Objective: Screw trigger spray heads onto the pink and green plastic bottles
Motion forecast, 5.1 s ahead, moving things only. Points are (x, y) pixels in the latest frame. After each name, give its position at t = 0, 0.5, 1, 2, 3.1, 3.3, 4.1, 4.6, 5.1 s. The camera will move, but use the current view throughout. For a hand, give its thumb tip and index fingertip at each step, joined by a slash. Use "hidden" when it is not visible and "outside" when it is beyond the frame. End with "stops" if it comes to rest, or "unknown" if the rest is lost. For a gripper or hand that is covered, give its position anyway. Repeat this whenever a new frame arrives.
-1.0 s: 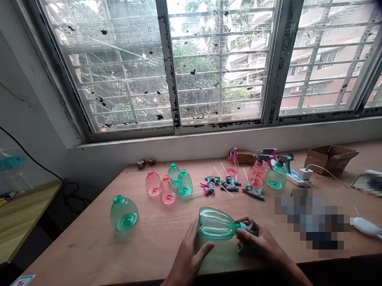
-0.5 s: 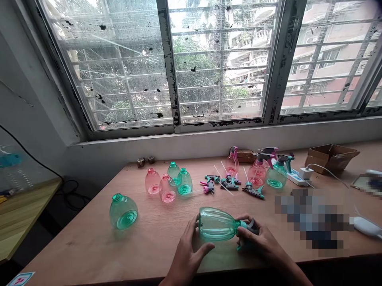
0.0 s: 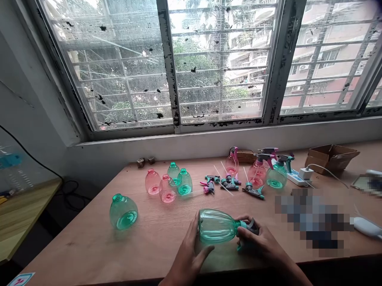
left hand: (210, 246)/(199, 213) (211, 246)/(198, 212) (212, 247)/(198, 211) (212, 247)/(198, 211) (207, 237)/(203, 213) (208, 237)/(203, 216) (205, 235)/(204, 222) (208, 235)/(203, 213) (207, 237)/(200, 213)

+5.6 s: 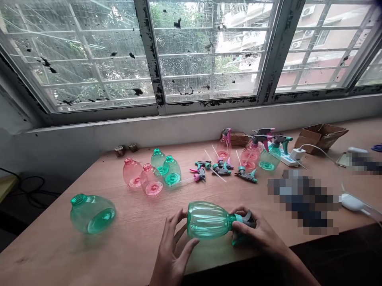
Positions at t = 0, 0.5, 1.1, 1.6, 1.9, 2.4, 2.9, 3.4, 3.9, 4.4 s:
green plastic bottle: (208, 220) (209, 218) (210, 215) (214, 221) (211, 220) (211, 221) (211, 222) (213, 224) (213, 225) (215, 236)
teal and grey trigger spray head: (245, 222) (246, 218) (247, 220) (251, 224) (247, 224) (249, 222) (248, 225) (249, 225) (252, 227) (262, 245)
left hand: (191, 237)/(184, 212) (198, 236)/(190, 207) (199, 237)/(189, 208) (204, 245)/(195, 215) (198, 240)/(195, 217) (200, 240)/(194, 224) (199, 242)/(194, 222) (196, 243)/(195, 224) (203, 251)/(194, 227) outside/(189, 233)
right hand: (232, 222)/(231, 218) (235, 222)/(233, 216) (238, 219)/(233, 215) (239, 220)/(236, 227) (237, 222)/(233, 222) (238, 220)/(234, 216) (237, 227)/(235, 221) (238, 224)/(234, 221) (238, 226)/(237, 227) (246, 245)/(243, 240)

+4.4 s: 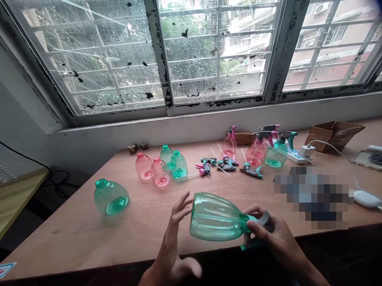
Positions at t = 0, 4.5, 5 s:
green plastic bottle: (216, 217) (213, 145) (213, 145)
teal and grey trigger spray head: (260, 224) (215, 130) (215, 130)
green plastic bottle: (178, 165) (208, 201) (218, 210)
left hand: (203, 278)/(192, 209) (215, 221)/(194, 187) (223, 241)/(210, 198)
right hand: (244, 223)/(243, 221) (207, 164)/(208, 160) (204, 162)/(206, 159)

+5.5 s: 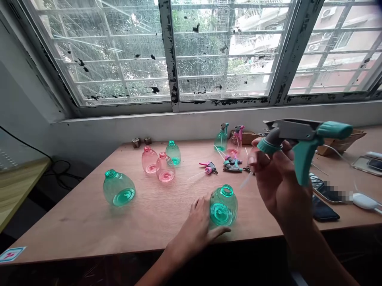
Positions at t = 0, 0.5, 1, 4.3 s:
green plastic bottle: (223, 207) (221, 203) (212, 198) hidden
teal and grey trigger spray head: (298, 139) (260, 182) (256, 193) hidden
left hand: (229, 233)/(218, 192) (226, 226)/(213, 187) (209, 210)/(193, 185) unknown
right hand: (271, 151)/(260, 139) (242, 184)/(237, 177) (244, 201)/(245, 173) unknown

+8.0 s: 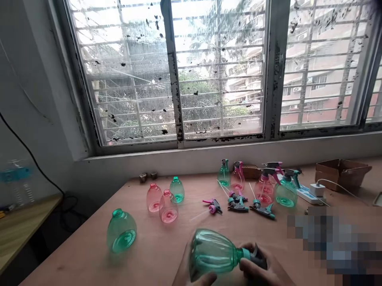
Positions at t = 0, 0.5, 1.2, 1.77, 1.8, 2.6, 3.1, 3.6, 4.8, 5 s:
left hand: (214, 276)/(204, 231) (217, 276)/(199, 230) (218, 279)/(198, 230) (216, 280)/(201, 231) (216, 280)/(201, 231) (217, 280)/(202, 232) (217, 284)/(199, 232) (214, 279)/(196, 232) (214, 275)/(197, 231) (215, 279)/(197, 233)

